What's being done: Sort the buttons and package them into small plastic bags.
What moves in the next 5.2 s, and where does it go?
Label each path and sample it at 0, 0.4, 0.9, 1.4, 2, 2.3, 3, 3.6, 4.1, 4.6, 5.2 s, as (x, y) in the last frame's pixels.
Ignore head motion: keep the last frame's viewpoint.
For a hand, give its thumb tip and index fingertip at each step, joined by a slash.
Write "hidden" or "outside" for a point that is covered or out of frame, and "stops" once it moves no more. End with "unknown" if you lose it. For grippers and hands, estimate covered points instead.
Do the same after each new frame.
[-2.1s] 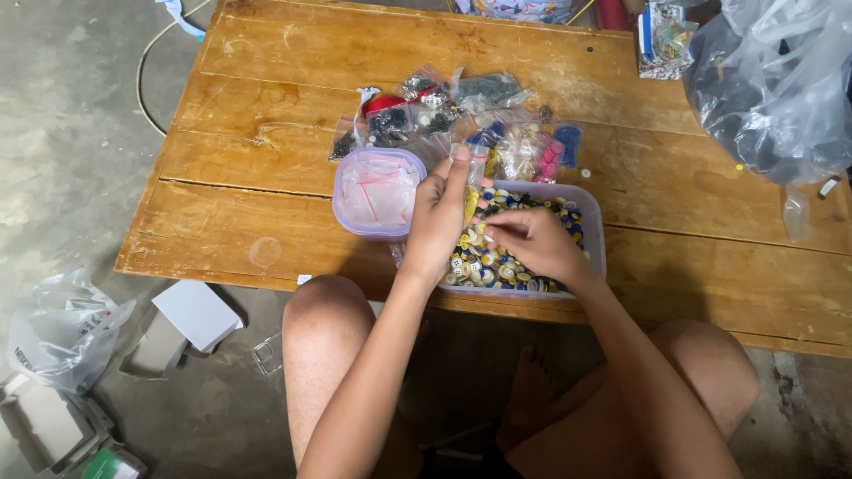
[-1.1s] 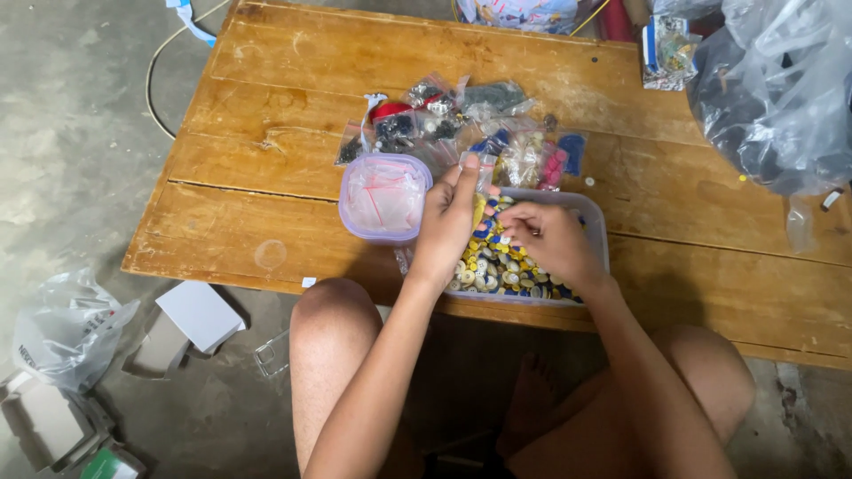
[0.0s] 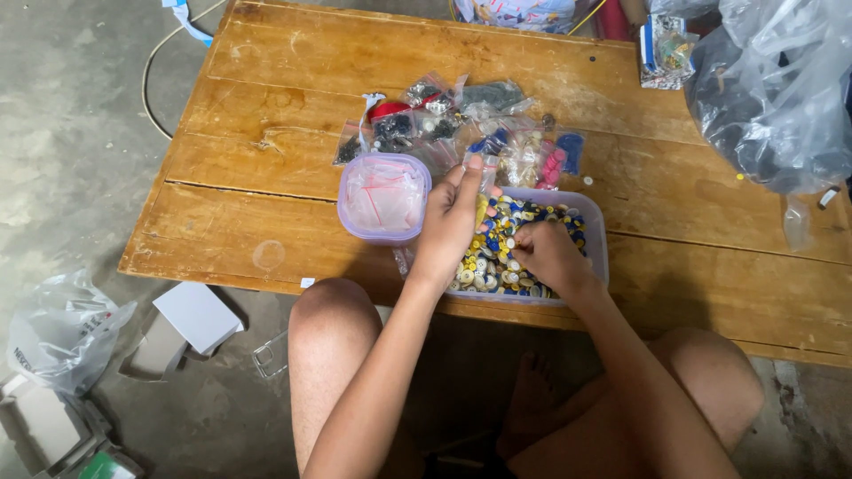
right hand: (512, 252)/(510, 244) (511, 247)/(509, 241) (507, 242)/(505, 237) (524, 241)/(520, 232) (529, 247)/(529, 240) (511, 249)/(522, 245) (545, 228)/(541, 224) (524, 253)/(528, 256) (521, 253)/(521, 252) (538, 223)/(543, 208) (528, 248)/(526, 241)

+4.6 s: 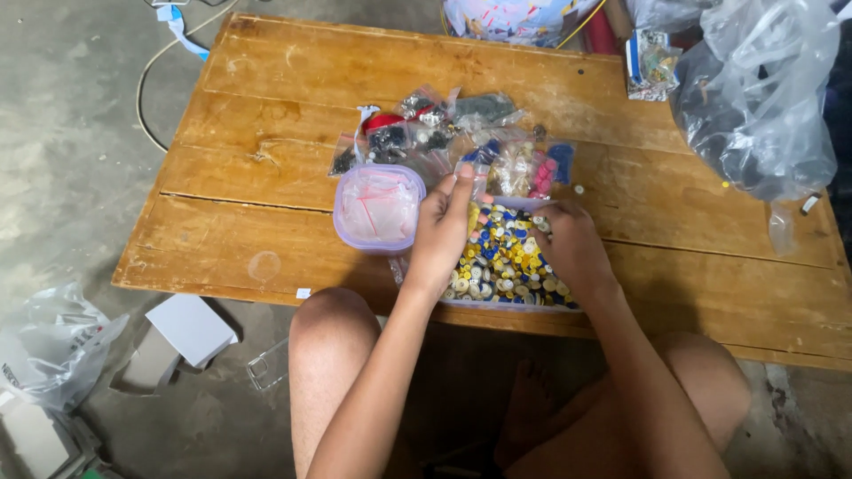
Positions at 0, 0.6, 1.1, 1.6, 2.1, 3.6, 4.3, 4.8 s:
small clear zip bag of yellow buttons: (474, 200) (478, 199) (480, 197) (479, 194) (492, 190) (481, 201) (506, 217) (508, 216)
left hand: (466, 168)/(486, 180) (473, 166)/(490, 180) (474, 165)/(493, 179) (473, 161)/(492, 178) (485, 159)/(505, 171) (480, 170)/(493, 185) (531, 228)/(518, 192) (530, 224)/(519, 193)
right hand: (531, 230)/(535, 216) (522, 255)/(520, 248) (521, 257)/(521, 255) (520, 255)/(521, 251) (520, 262)/(526, 263) (516, 257)/(520, 257) (540, 210)/(532, 198) (534, 206)/(520, 198)

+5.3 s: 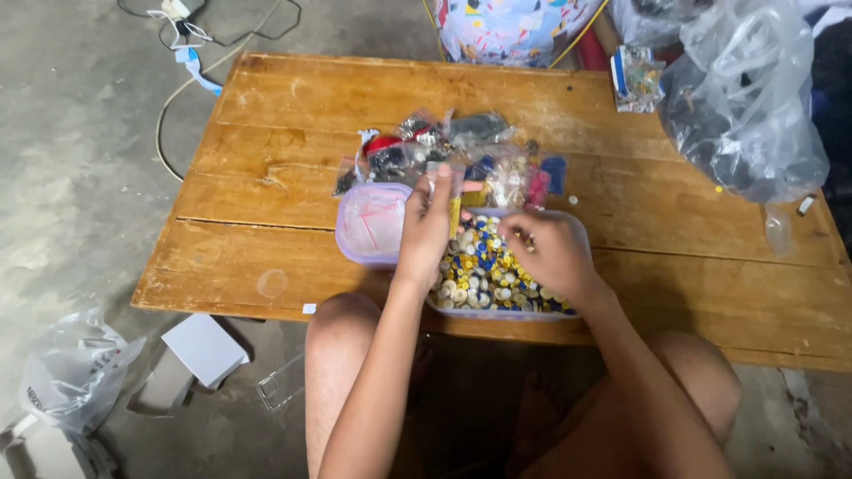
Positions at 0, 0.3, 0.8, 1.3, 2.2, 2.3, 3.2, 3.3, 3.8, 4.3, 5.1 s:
small clear zip bag of yellow buttons: (453, 198) (439, 202) (467, 205) (495, 225) (494, 226) (492, 230) (471, 209) (463, 203) (490, 213) (495, 219) (497, 214)
few yellow, white and blue buttons: hidden hidden hidden hidden hidden hidden (524, 231) (520, 230) (530, 211) (518, 207) (532, 201)
left hand: (445, 164)/(465, 180) (413, 155)/(460, 183) (444, 162)/(489, 182) (483, 183)/(516, 209) (483, 199)/(504, 220) (479, 203)/(497, 219) (454, 181)/(469, 191) (447, 179)/(463, 188) (514, 216)/(492, 193) (523, 228)/(505, 201) (517, 220)/(502, 194)
right hand: (504, 236)/(503, 233) (473, 256)/(468, 240) (469, 295)/(465, 278) (529, 270)/(519, 254) (504, 289)/(497, 265) (505, 284)/(499, 266) (520, 228)/(515, 217) (517, 227)/(510, 214) (530, 207)/(531, 189) (525, 213)/(523, 198) (540, 194)/(531, 186)

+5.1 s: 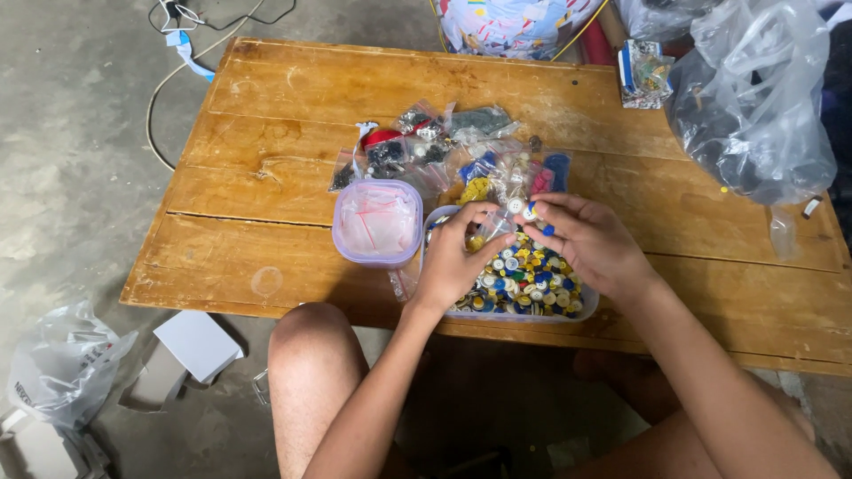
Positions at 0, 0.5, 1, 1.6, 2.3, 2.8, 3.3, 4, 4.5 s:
small clear zip bag of yellow buttons: (491, 228) (497, 240) (499, 242) (445, 205) (419, 203) (438, 206) (447, 206) (455, 216) (459, 217)
few yellow, white and blue buttons: (528, 213) (522, 229) (524, 230) hidden hidden hidden hidden hidden hidden
left hand: (513, 235)/(497, 206) (521, 250)/(508, 220) (522, 252)/(515, 219) (438, 172)/(452, 176) (414, 172)/(430, 177) (430, 174)/(448, 179) (443, 175)/(460, 180) (445, 181)/(465, 190) (456, 184)/(471, 192)
right hand: (537, 207)/(528, 197) (526, 227)/(527, 216) (524, 224)/(522, 220) (523, 243)/(514, 237) (494, 282)/(495, 280) (477, 259)/(471, 239) (477, 280)/(473, 260) (504, 263)/(501, 259) (492, 283)/(493, 282)

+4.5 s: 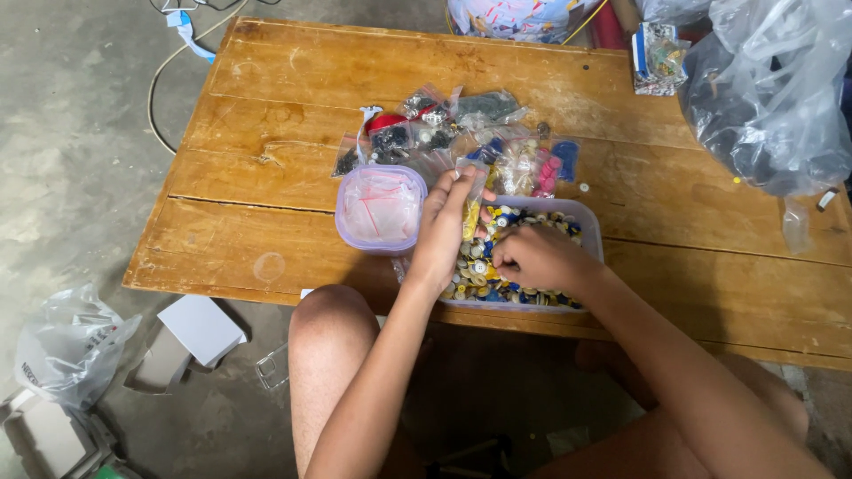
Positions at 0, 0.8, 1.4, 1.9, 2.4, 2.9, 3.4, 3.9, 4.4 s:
left hand: (469, 169)/(484, 178) (467, 168)/(482, 179) (461, 165)/(483, 175) (452, 161)/(473, 171) (445, 160)/(471, 168) (459, 164)/(480, 173) (460, 165)/(479, 174) (498, 182)/(484, 177) (500, 211)/(483, 198)
right hand: (501, 272)/(502, 271) (521, 256)/(518, 254) (505, 264)/(515, 261) (475, 260)/(476, 261) (486, 249)/(485, 250) (476, 260)/(471, 248) (485, 271)/(477, 261) (487, 245)/(480, 233) (502, 229)/(496, 206)

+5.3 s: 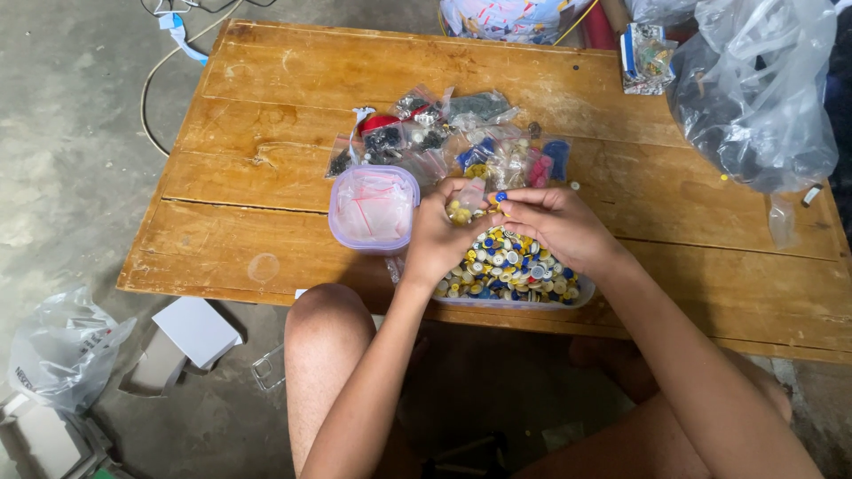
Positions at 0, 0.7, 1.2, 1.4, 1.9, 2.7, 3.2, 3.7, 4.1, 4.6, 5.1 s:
small clear zip bag of yellow buttons: (465, 204) (458, 203) (464, 208) (462, 203) (456, 198) (466, 206) (465, 206) (478, 211) stops
left hand: (504, 217)/(483, 186) (485, 207)/(474, 186) (484, 221)/(479, 193) (488, 206)/(482, 184) (478, 202)/(470, 176) (479, 216)/(477, 183) (476, 214)/(476, 184) (487, 220)/(491, 193) (494, 218)/(495, 186) (485, 224)/(490, 191) (487, 223)/(491, 186)
right hand: (502, 208)/(495, 194) (496, 212)/(489, 200) (499, 217)/(491, 202) (495, 220)/(491, 204) (494, 221)/(485, 208) (496, 215)/(488, 204) (498, 205)/(493, 195) (495, 204)/(491, 195) (503, 199)/(497, 191) (503, 199)/(486, 195) (494, 203)/(486, 198)

